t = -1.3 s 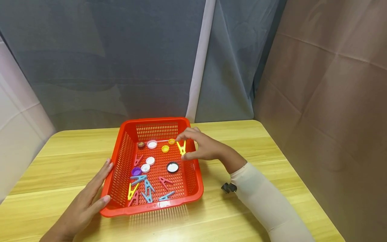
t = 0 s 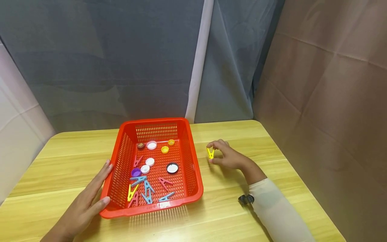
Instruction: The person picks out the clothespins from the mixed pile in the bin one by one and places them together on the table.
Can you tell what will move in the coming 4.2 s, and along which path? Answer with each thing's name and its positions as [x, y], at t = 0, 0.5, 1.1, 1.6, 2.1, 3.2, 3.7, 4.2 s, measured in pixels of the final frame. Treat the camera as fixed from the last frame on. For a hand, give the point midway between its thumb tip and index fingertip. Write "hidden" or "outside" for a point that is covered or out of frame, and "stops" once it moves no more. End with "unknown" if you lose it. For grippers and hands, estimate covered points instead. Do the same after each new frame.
yellow clothespin: [211, 153] [210, 156] [209, 160] stops
right hand: [200, 155] [199, 156] [197, 159] [196, 160] [197, 160] [200, 153] [193, 143] [175, 137]

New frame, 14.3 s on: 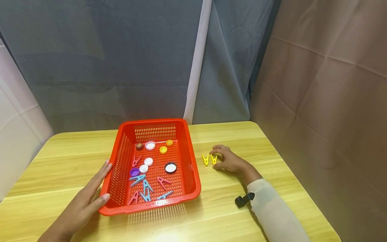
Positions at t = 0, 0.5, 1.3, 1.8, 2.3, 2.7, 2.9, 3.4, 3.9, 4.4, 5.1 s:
right hand: [203, 160] [202, 160] [201, 151] [191, 144] [165, 158] [156, 173] [154, 178] [152, 191] [157, 194] [158, 196] [161, 195]

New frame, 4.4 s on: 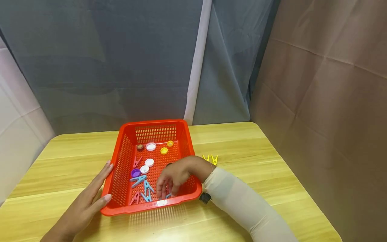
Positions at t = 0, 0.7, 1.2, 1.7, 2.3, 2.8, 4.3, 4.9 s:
light blue clothespin: [167, 196] [164, 197] [158, 196] [158, 196] [162, 195] [162, 189] [157, 177] [158, 174]
right hand: [159, 196] [162, 195] [157, 194] [157, 194] [157, 193] [156, 190] [148, 172] [149, 177]

